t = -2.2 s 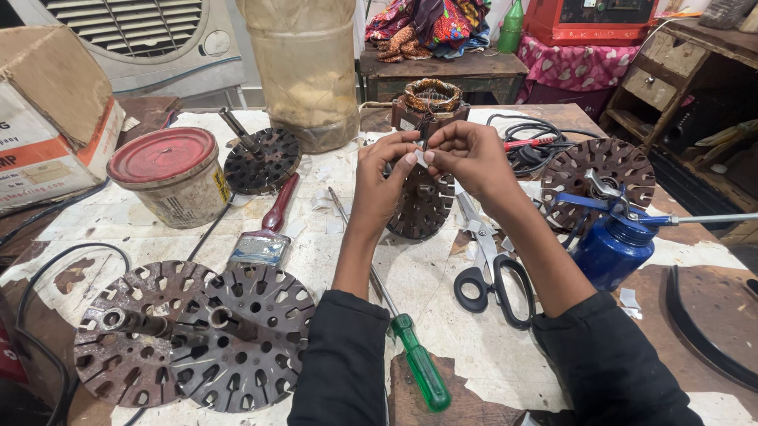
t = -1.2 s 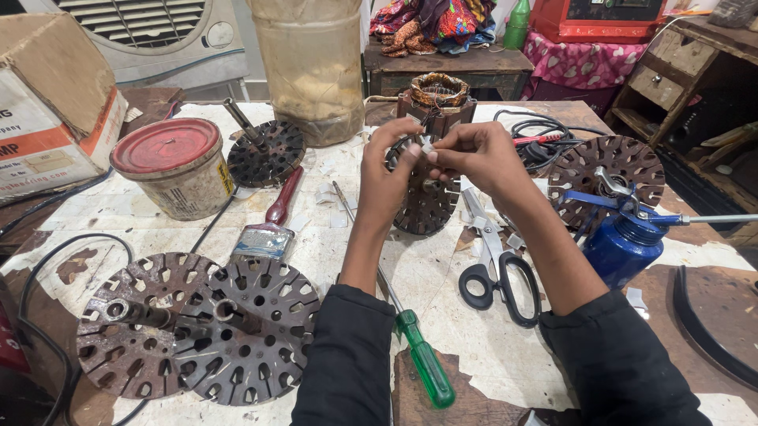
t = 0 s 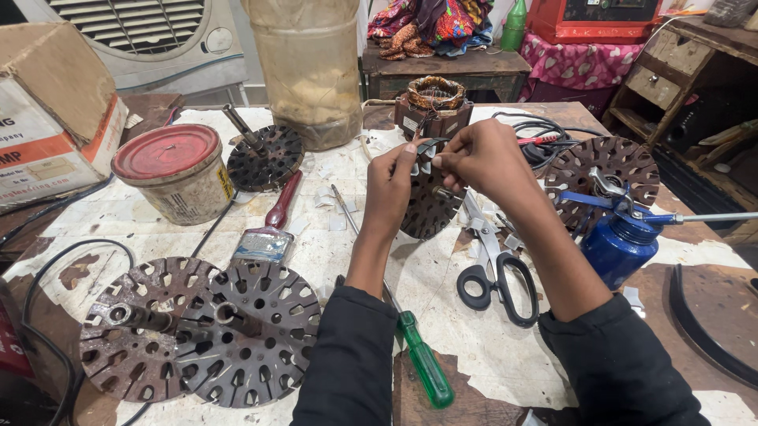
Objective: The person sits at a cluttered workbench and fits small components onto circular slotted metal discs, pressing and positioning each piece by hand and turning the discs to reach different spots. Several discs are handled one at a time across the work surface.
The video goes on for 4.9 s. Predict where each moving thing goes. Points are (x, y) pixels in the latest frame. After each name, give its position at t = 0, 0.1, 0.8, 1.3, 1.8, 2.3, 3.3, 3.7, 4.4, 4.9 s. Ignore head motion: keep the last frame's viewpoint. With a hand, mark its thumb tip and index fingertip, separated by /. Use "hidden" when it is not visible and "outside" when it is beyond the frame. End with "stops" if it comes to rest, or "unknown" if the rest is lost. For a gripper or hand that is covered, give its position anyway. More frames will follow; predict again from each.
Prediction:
small white insulation paper piece: (430, 157) (428, 158) (440, 159) (441, 159) (429, 157) (414, 171) (415, 160) hidden hidden hidden
left hand: (412, 145)/(431, 140) (410, 144)/(430, 141) (439, 166)/(430, 159) (439, 165)/(431, 155) (409, 142)/(423, 158) (407, 169)/(413, 159) (401, 166)/(406, 157) (373, 134)/(408, 156) (386, 137)/(409, 154) (384, 140)/(401, 160)
right hand: (437, 160)/(444, 165) (433, 161)/(442, 165) (445, 164)/(436, 136) (446, 163)/(437, 137) (436, 159)/(444, 134) (422, 173)/(435, 168) (425, 163)/(441, 167) (482, 228)/(498, 214) (464, 233)/(467, 214) (468, 207)/(470, 209)

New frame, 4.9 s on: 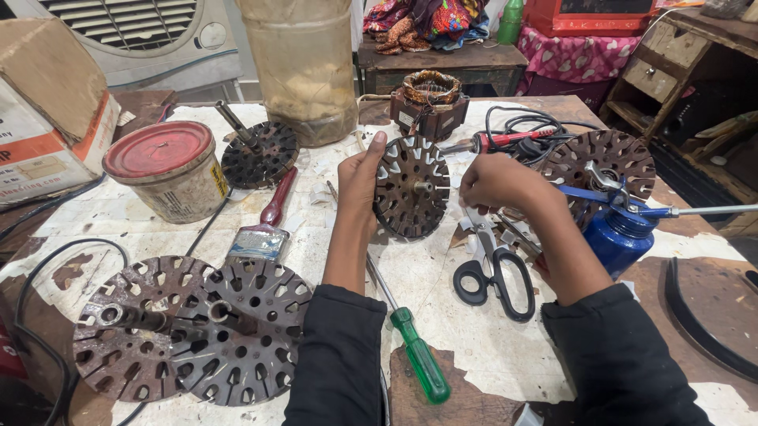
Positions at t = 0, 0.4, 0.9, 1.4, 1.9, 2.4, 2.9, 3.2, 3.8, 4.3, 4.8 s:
small white insulation paper piece: (464, 199) (440, 171) (428, 150) (429, 150) (413, 151) (436, 141) (452, 142) (450, 159) (442, 170) (443, 160) (440, 147)
left hand: (380, 135)/(398, 156) (392, 138)/(397, 123) (419, 150)/(427, 141) (428, 156)/(425, 158) (416, 141)/(418, 150) (366, 131)/(396, 138) (390, 135)/(400, 137) (400, 154)/(402, 139) (392, 150)/(397, 137) (381, 144)/(392, 141) (374, 133)/(390, 142)
right hand: (465, 202)/(466, 204) (447, 173)/(448, 170) (432, 153)/(440, 152) (427, 161)/(437, 161) (421, 158)/(416, 150) (440, 139)/(439, 137) (454, 140)/(456, 139) (455, 155)/(454, 160) (452, 162)/(450, 168) (451, 153)/(446, 158) (448, 149)/(449, 144)

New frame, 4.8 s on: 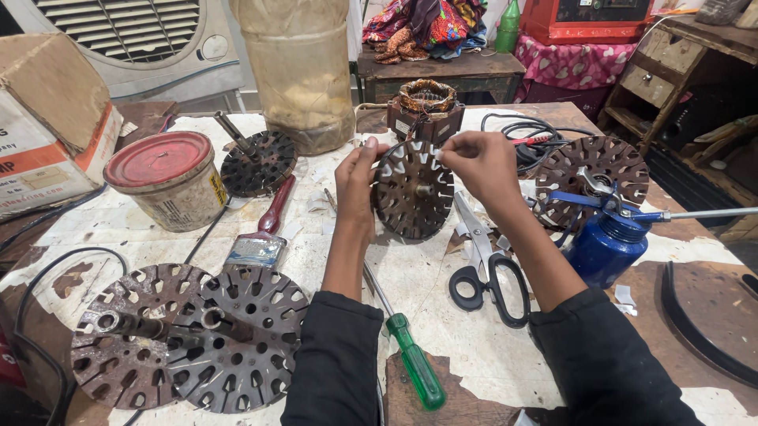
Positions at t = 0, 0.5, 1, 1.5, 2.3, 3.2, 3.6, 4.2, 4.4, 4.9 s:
slotted metal stator disc with shaft: (412, 191) (423, 182) (419, 188) (420, 195) (424, 196) (431, 193) stops
small white insulation paper piece: (437, 154) (425, 158) (404, 164) (407, 158) (411, 154) (416, 152) (419, 153) (423, 152) hidden hidden
left hand: (371, 141)/(388, 150) (407, 170)/(398, 157) (405, 167)/(404, 154) (396, 154)/(410, 153) (402, 151)/(413, 159) (408, 150)/(418, 159) (409, 149)/(419, 160) (408, 148)/(419, 162) (406, 148)/(418, 157) (426, 157)/(415, 150)
right hand: (445, 156)/(447, 151) (432, 159)/(430, 151) (408, 164)/(408, 154) (416, 159)/(415, 149) (419, 158)/(419, 148) (424, 155)/(425, 132) (427, 153)/(431, 148) (440, 152)/(427, 140) (432, 160)/(422, 147) (438, 147)/(432, 125)

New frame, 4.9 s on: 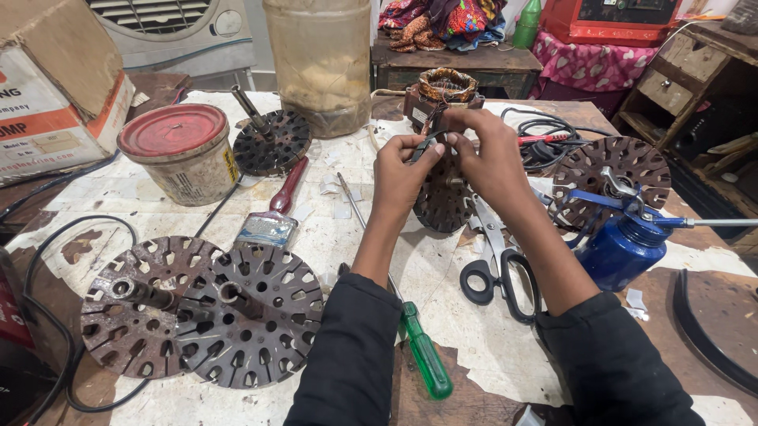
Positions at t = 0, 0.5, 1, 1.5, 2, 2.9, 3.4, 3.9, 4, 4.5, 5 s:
left hand: (440, 148)/(428, 140) (437, 143)/(427, 149) (432, 144)/(424, 150) (435, 140)/(421, 144) (434, 139)/(415, 152) (435, 143)/(412, 146) (434, 142)/(412, 146) (405, 140)/(420, 146) (407, 144)/(420, 150) stops
right hand: (453, 139)/(449, 115) (464, 159)/(432, 128) (466, 162)/(431, 127) (466, 161)/(431, 126) (465, 161)/(430, 127) (458, 156)/(430, 126) (460, 157)/(431, 127) (459, 157)/(430, 127) (446, 149)/(430, 127) (436, 146)/(425, 135) (442, 148)/(424, 135)

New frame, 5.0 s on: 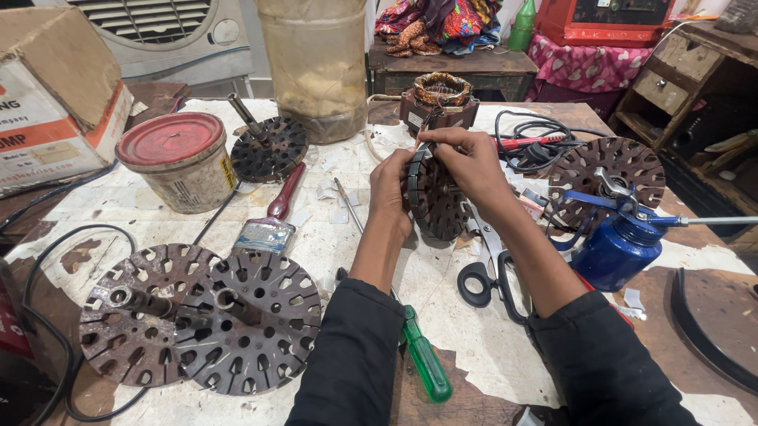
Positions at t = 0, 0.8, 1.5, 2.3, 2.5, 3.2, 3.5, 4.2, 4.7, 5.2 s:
left hand: (410, 150)/(417, 154) (411, 154)/(416, 158) (412, 150)/(414, 156) (413, 150)/(419, 154) (413, 150)/(418, 154) (410, 151)/(416, 156) (408, 152)/(414, 157) (409, 157)/(418, 164) (407, 132)/(429, 155) (420, 156)/(412, 146)
right hand: (438, 152)/(421, 139) (439, 157)/(419, 139) (436, 149)/(419, 140) (437, 148)/(420, 140) (437, 149)/(420, 140) (435, 148)/(418, 142) (435, 149)/(418, 143) (444, 164)/(419, 140) (438, 142)/(433, 131) (467, 140)/(457, 145)

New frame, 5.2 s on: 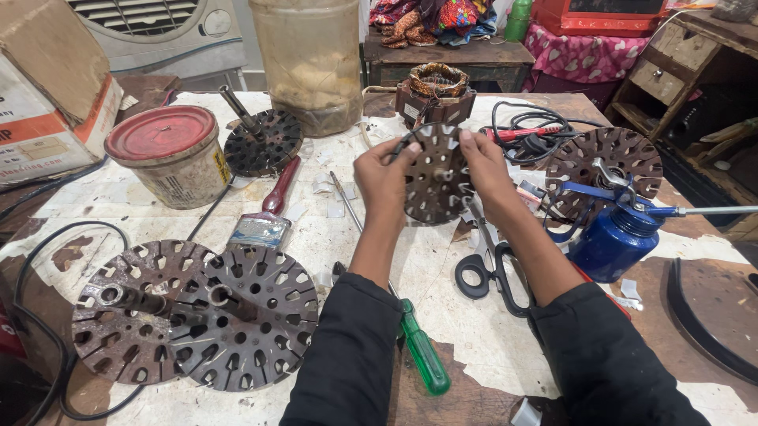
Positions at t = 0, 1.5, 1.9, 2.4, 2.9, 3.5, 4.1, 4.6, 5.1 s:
slotted metal stator disc with shaft: (435, 174) (405, 174) (413, 173) (415, 175) (411, 174) (401, 174) (412, 171) stops
small white insulation paper piece: hidden (463, 156) (463, 132) (441, 138) (472, 141) hidden hidden (457, 149) (434, 139)
left hand: (417, 148)/(408, 139) (364, 150)/(368, 126) (386, 165)/(398, 124) (432, 150)/(432, 125) (406, 141)/(391, 115) (383, 141)/(365, 127) (376, 134)/(373, 130) (378, 138)/(375, 127) (426, 138)/(424, 133)
right hand: (464, 131)/(454, 137) (472, 149)/(470, 153) (472, 128)/(467, 118) (450, 133)/(446, 126) (483, 139)/(478, 131) (491, 176)/(480, 161) (461, 188)/(463, 185) (463, 147)/(461, 144) (446, 137)/(440, 128)

